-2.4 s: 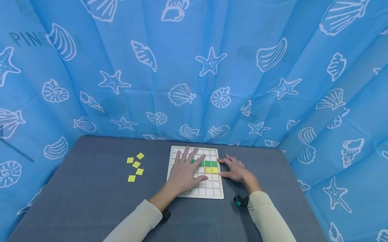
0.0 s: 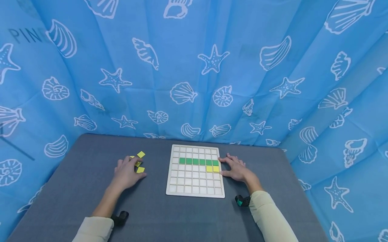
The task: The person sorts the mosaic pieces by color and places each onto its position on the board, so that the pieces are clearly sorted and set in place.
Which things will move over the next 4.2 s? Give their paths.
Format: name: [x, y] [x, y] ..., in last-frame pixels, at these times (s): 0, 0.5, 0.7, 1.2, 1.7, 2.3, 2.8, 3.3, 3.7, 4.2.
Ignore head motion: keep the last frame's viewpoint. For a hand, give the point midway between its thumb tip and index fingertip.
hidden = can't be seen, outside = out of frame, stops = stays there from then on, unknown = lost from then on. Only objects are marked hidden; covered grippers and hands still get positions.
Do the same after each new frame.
yellow square mosaic tile: [141, 170] [141, 170] [140, 169] [139, 166] [148, 160] [167, 159] [184, 160] [195, 163] [202, 166] [204, 169]
left hand: [148, 168] [146, 170] [145, 171] [147, 168] [155, 160] [172, 159] [187, 158] [198, 161] [206, 163] [206, 167]

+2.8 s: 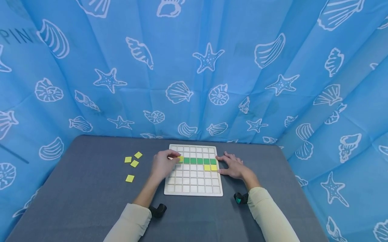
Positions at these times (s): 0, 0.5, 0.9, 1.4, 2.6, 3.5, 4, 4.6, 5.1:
yellow square mosaic tile: [181, 159] [192, 162] [200, 165] stops
left hand: [184, 157] [195, 160] [203, 162] [204, 166] [210, 160] [198, 159] [182, 156] [160, 153] [146, 152]

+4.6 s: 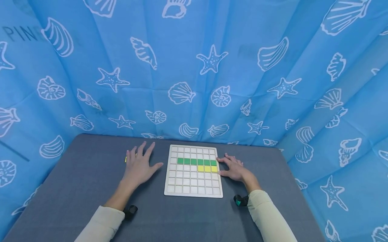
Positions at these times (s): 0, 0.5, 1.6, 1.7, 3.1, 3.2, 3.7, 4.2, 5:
yellow square mosaic tile: [139, 155] [139, 155] [141, 155] [141, 154] [166, 155] [168, 155] [177, 159] [186, 162] [194, 167]
left hand: [161, 153] [147, 152] [143, 157] [144, 156] [168, 154] [171, 154] [180, 157] [189, 161] [198, 165]

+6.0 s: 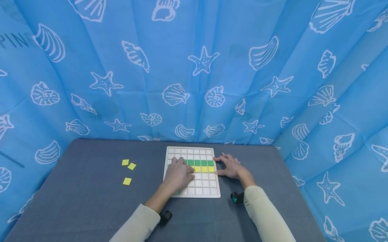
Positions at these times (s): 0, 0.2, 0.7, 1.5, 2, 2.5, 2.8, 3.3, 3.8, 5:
yellow square mosaic tile: [132, 166] [132, 166] [132, 166] [132, 166] [132, 166] [132, 166] [132, 166] [132, 166] [133, 166] [150, 164]
left hand: [198, 173] [200, 168] [197, 162] unknown

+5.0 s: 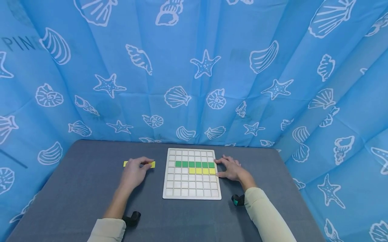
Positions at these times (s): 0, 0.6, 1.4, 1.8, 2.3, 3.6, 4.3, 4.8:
yellow square mosaic tile: [152, 165] [168, 164] [181, 167] [184, 168] stops
left hand: [155, 162] [172, 163] [185, 167] [187, 167] [189, 169] [192, 163] [175, 162] [158, 163]

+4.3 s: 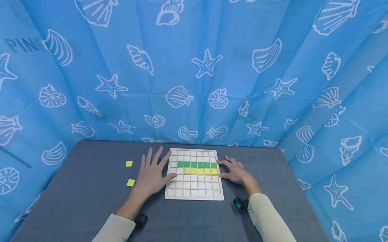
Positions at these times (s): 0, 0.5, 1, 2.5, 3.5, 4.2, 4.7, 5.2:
yellow square mosaic tile: [130, 183] [130, 183] [130, 183] [130, 181] [147, 171] [164, 166] [176, 165] [179, 169]
left hand: [177, 163] [160, 163] [146, 167] [134, 182] [150, 170] [167, 164] [179, 165] [183, 167]

